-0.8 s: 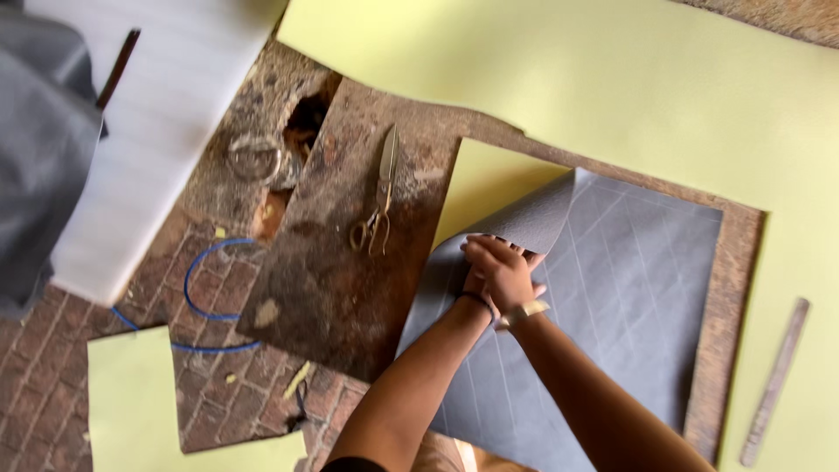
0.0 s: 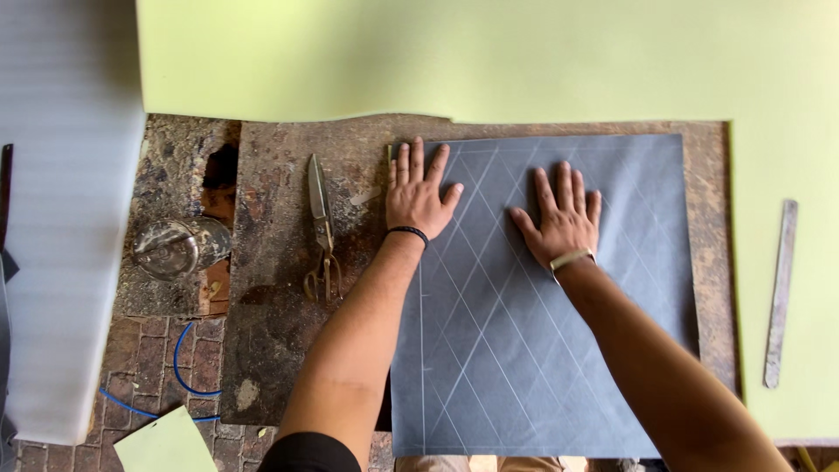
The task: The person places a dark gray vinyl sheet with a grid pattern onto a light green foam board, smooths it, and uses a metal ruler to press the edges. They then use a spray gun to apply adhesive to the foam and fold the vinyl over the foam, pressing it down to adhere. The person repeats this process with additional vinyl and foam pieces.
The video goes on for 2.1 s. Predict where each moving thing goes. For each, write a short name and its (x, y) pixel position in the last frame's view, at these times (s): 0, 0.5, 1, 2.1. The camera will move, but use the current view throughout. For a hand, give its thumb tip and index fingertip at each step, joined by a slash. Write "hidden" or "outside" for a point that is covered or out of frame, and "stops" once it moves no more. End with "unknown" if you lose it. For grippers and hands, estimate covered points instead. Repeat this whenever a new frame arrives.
dark gray vinyl sheet with grid pattern: (544, 299) (513, 299) (497, 313) (446, 313)
light green square foam piece: (422, 204) (422, 204) (422, 204) (560, 302)
left hand: (460, 182)/(443, 142) (573, 440)/(581, 391) (413, 383)/(383, 361) (389, 344)/(373, 349)
right hand: (513, 215)/(539, 173) (611, 359)/(655, 337) (566, 335)/(577, 308) (645, 318)/(644, 311)

